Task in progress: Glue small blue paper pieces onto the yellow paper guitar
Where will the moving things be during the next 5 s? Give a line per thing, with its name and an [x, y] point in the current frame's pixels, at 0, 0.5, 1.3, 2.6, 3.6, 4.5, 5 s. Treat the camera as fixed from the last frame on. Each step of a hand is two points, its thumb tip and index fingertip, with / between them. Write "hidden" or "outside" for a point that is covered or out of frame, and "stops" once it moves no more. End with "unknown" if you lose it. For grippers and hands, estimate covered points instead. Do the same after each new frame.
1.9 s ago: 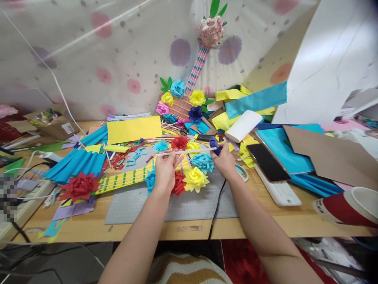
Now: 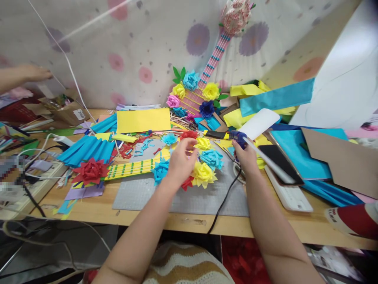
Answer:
blue hot glue gun: [239, 140] [236, 139] [218, 133] [197, 142] [198, 142] [198, 141] [203, 137]
long translucent glue stick: [267, 159] [302, 165] [287, 130] [253, 120] [253, 121] [254, 119] [258, 121]
left hand: [198, 151]/[197, 145] [171, 151]/[165, 154] [169, 150]/[169, 152] [171, 151]/[172, 154] stops
right hand: [232, 142]/[236, 142] [227, 144]/[228, 148] [211, 140]/[214, 146] [195, 149]/[199, 153] [195, 148]/[199, 152] [196, 147]/[200, 151] [199, 145]/[207, 150]

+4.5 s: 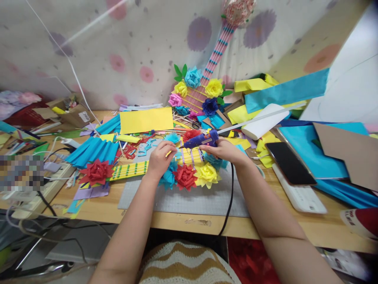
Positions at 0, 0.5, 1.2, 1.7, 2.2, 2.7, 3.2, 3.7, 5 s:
blue hot glue gun: [201, 140] [206, 137] [241, 120] [235, 122] [237, 121] [238, 120] [239, 120] [239, 119] [223, 128]
long translucent glue stick: [260, 116] [265, 118] [320, 116] [315, 117] [317, 117] [319, 117] [319, 117] [320, 117] [293, 117]
left hand: [175, 150]/[176, 153] [176, 151]/[175, 153] [180, 148]/[174, 147] [177, 147]/[171, 146] [174, 146]/[177, 135] [171, 142]/[174, 130] [172, 141]/[177, 127] [176, 141]/[177, 124] [177, 155]/[175, 155]
right hand: [198, 147]/[203, 151] [202, 144]/[211, 149] [232, 125]/[239, 135] [229, 127]/[234, 136] [231, 125]/[236, 135] [231, 125]/[236, 134] [231, 124]/[236, 134] [231, 124]/[236, 134] [217, 132]/[225, 142]

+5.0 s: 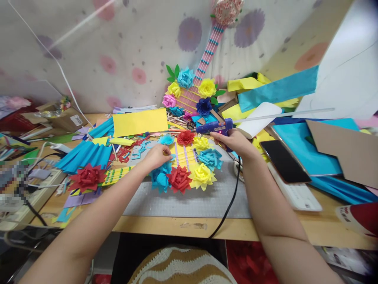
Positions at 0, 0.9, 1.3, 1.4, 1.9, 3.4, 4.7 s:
blue hot glue gun: [216, 129] [195, 143] [195, 143] [195, 143] [195, 142] [216, 129] [232, 121]
long translucent glue stick: [283, 115] [255, 122] [255, 122] [255, 122] [255, 122] [294, 115] [314, 116]
small blue paper piece: [172, 156] [170, 149] [170, 149] [170, 149] [171, 150] [159, 139] hidden
left hand: [171, 157]/[169, 157] [171, 151]/[170, 154] [172, 151]/[171, 155] [172, 151]/[171, 155] [173, 152]/[172, 155] [164, 144]/[159, 142] [166, 149]/[163, 151]
right hand: [210, 133]/[218, 143] [191, 149]/[190, 146] [191, 149]/[190, 146] [191, 149]/[189, 145] [191, 148]/[192, 146] [207, 138]/[213, 141] [223, 127]/[232, 136]

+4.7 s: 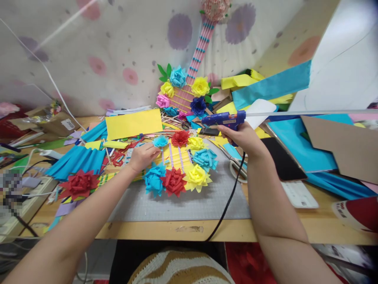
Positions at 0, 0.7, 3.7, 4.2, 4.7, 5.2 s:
blue hot glue gun: [225, 120] [225, 120] [221, 122] [220, 122] [209, 127] [191, 140]
long translucent glue stick: [306, 113] [305, 113] [299, 114] [298, 115] [285, 115] [251, 121]
left hand: [160, 151]/[158, 153] [159, 146]/[158, 147] [156, 154]/[156, 153] [153, 154]/[153, 153] [151, 153]/[148, 152] [160, 152]/[158, 155]
right hand: [215, 126]/[225, 135] [216, 126]/[225, 135] [213, 128]/[219, 135] [211, 129]/[219, 136] [201, 135]/[212, 142] [186, 148]/[191, 150]

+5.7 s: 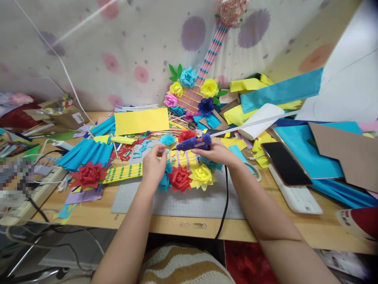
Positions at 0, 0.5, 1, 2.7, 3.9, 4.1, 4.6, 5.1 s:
blue hot glue gun: [195, 144] [194, 144] [194, 144] hidden [222, 138] stops
long translucent glue stick: [255, 123] [255, 123] [254, 123] hidden [278, 149] stops
small blue paper piece: [167, 151] [169, 150] [169, 150] [169, 134] [171, 126] hidden hidden hidden
left hand: [166, 151]/[165, 148] [168, 150]/[166, 147] [169, 150]/[167, 147] [172, 136]/[163, 130] [172, 128]/[165, 126] [170, 131]/[169, 127] [174, 143]/[175, 144] [170, 146]/[172, 146]

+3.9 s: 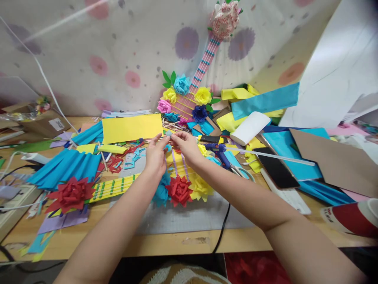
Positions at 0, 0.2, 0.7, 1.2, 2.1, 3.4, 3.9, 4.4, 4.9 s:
left hand: [170, 137]/[162, 134] [167, 139]/[166, 135] [171, 151]/[172, 152] [167, 155]/[169, 155] [166, 155]/[167, 154] [165, 154]/[166, 155] [165, 155]/[165, 154] [162, 150]/[167, 148] [164, 148]/[170, 134]
right hand: [170, 134]/[174, 137] [179, 133]/[182, 134] [179, 136]/[176, 137] [172, 141]/[168, 141] [166, 144]/[166, 144] [171, 148]/[166, 145] [171, 148]/[166, 145] [178, 143]/[172, 139] [189, 144]/[188, 145]

